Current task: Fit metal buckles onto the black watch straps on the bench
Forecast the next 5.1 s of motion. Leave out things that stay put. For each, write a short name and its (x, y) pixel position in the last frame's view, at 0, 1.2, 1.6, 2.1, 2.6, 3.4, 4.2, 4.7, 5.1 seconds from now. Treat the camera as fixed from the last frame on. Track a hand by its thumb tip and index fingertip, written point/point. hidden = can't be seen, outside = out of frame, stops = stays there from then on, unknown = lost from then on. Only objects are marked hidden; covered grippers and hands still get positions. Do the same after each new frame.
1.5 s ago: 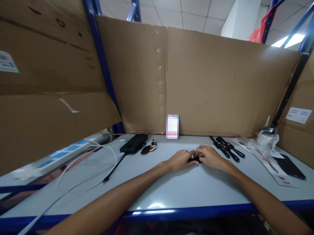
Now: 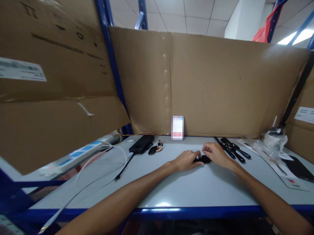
black smartwatch with strap: (204, 159) (204, 160) (200, 157) (192, 149) (190, 144) stops
black smartwatch with strap: (235, 147) (235, 147) (235, 147) (235, 147) (239, 149) (244, 153) (228, 134) (207, 151) (197, 141)
small shiny buckle piece with black tab: hidden (205, 154) (213, 143) (207, 162) stops
left hand: (203, 164)/(200, 158) (202, 166)/(199, 159) (198, 160)/(193, 157) (191, 152)/(184, 153) (191, 146)/(187, 145) (201, 157)/(198, 160) (197, 149)/(201, 138) (203, 157)/(199, 160) (197, 145)/(193, 152)
right hand: (206, 151)/(203, 152) (204, 154)/(207, 153) (212, 142)/(215, 145) (206, 157)/(207, 160) (232, 142)/(230, 142) (238, 152)/(240, 151) (234, 140)/(237, 141) (215, 153)/(214, 153) (213, 147)/(211, 142)

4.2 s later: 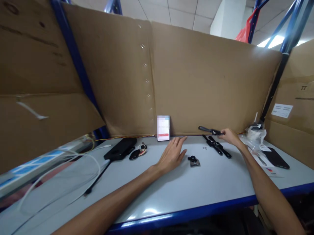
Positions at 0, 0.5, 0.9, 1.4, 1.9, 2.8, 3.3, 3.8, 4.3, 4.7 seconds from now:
black smartwatch with strap: (215, 132) (194, 151) (183, 142) (185, 143) (187, 145) (185, 149) (185, 148) (185, 149) stops
small shiny buckle piece with black tab: (194, 161) (194, 161) (194, 161) (201, 157) (203, 158) stops
left hand: (184, 150)/(188, 137) (190, 157)/(186, 160) (184, 145)/(180, 153) (184, 147)/(182, 155) (185, 150)/(184, 152) (187, 150)/(181, 157) (187, 150)/(181, 157) (188, 150)/(181, 158) (188, 152)/(182, 159) (187, 152)/(184, 160)
right hand: (221, 137)/(223, 138) (202, 151)/(201, 151) (200, 146)/(198, 141) (195, 149)/(196, 150) (188, 147)/(189, 151) (194, 149)/(187, 148) (195, 149)/(188, 151) (196, 148)/(188, 148) (193, 149)/(188, 149) (193, 147)/(193, 148)

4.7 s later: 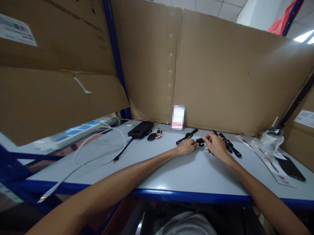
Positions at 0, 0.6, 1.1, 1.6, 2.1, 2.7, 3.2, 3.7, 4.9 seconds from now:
black smartwatch with strap: (200, 141) (200, 143) (199, 144) (200, 144) (196, 136) (192, 139) stops
left hand: (198, 144)/(194, 150) (198, 146)/(195, 150) (198, 145)/(194, 152) (198, 144)/(194, 151) (194, 138)/(191, 147) (190, 142)/(187, 142) (191, 141)/(189, 141) (190, 142)/(192, 143) (190, 140)/(193, 142)
right hand: (205, 140)/(204, 142) (201, 144)/(204, 147) (204, 147)/(204, 148) (204, 151)/(202, 148) (211, 151)/(206, 151) (223, 152)/(220, 152) (229, 138)/(233, 144) (230, 140)/(230, 141) (219, 139)/(221, 139)

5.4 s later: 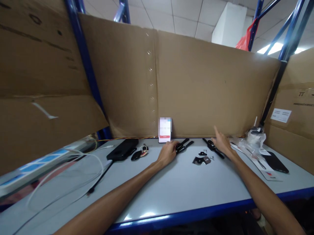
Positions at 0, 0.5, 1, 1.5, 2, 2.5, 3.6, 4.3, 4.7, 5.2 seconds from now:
black smartwatch with strap: (181, 149) (180, 149) (183, 150) (183, 161) (171, 169) (181, 150) (182, 146) stops
left hand: (174, 146)/(180, 143) (175, 147)/(179, 145) (175, 154)/(184, 154) (178, 164)/(183, 168) (168, 172)/(167, 175) (180, 161)/(184, 160) (187, 159)/(186, 151) (186, 155)/(187, 149) (187, 156)/(186, 152) (186, 150)/(188, 149)
right hand: (213, 136)/(215, 125) (250, 114)/(243, 108) (222, 134)/(218, 134) (223, 136)/(219, 136) (222, 138)/(219, 138) (223, 139)/(219, 139) (219, 141)/(216, 141) (214, 144)/(212, 145) (209, 147)/(211, 142) (209, 149)/(212, 146)

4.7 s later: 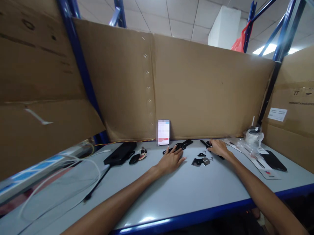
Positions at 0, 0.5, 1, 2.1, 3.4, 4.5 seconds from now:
black smartwatch with strap: (209, 146) (209, 148) (199, 153) (190, 154) stops
left hand: (186, 158)/(185, 155) (185, 153)/(187, 151) (191, 156)/(193, 144) (187, 156)/(186, 166) (188, 154)/(183, 163) (190, 154)/(183, 164)
right hand: (208, 149)/(210, 144) (208, 151)/(211, 147) (201, 154)/(199, 151) (191, 155)/(193, 157) (194, 155)/(189, 153) (196, 154)/(191, 153)

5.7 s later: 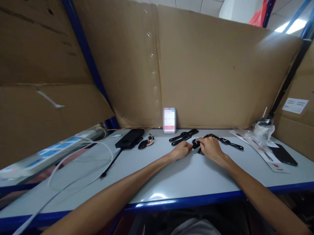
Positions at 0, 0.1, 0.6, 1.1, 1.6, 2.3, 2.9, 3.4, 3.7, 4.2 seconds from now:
black smartwatch with strap: (196, 143) (195, 145) (195, 143) (196, 145) (196, 146) (199, 146) (198, 144) (200, 146) (195, 138) (189, 139)
small shiny buckle piece with black tab: hidden hidden hidden hidden hidden hidden (204, 141) (207, 133) (217, 127) (211, 143)
left hand: (197, 143)/(189, 152) (197, 143)/(189, 152) (197, 144)/(190, 152) (196, 146)/(189, 153) (196, 146)/(190, 154) (195, 148)/(190, 155) (199, 146)/(190, 153) (200, 146)/(191, 155) (193, 137)/(188, 147) (185, 142)/(183, 146)
right hand: (202, 143)/(196, 141) (201, 143)/(194, 143) (198, 144)/(196, 142) (199, 143)/(197, 143) (200, 145)/(197, 145) (208, 145)/(206, 146) (207, 144)/(201, 141) (208, 133)/(206, 133) (219, 128)/(217, 126) (213, 145)/(210, 144)

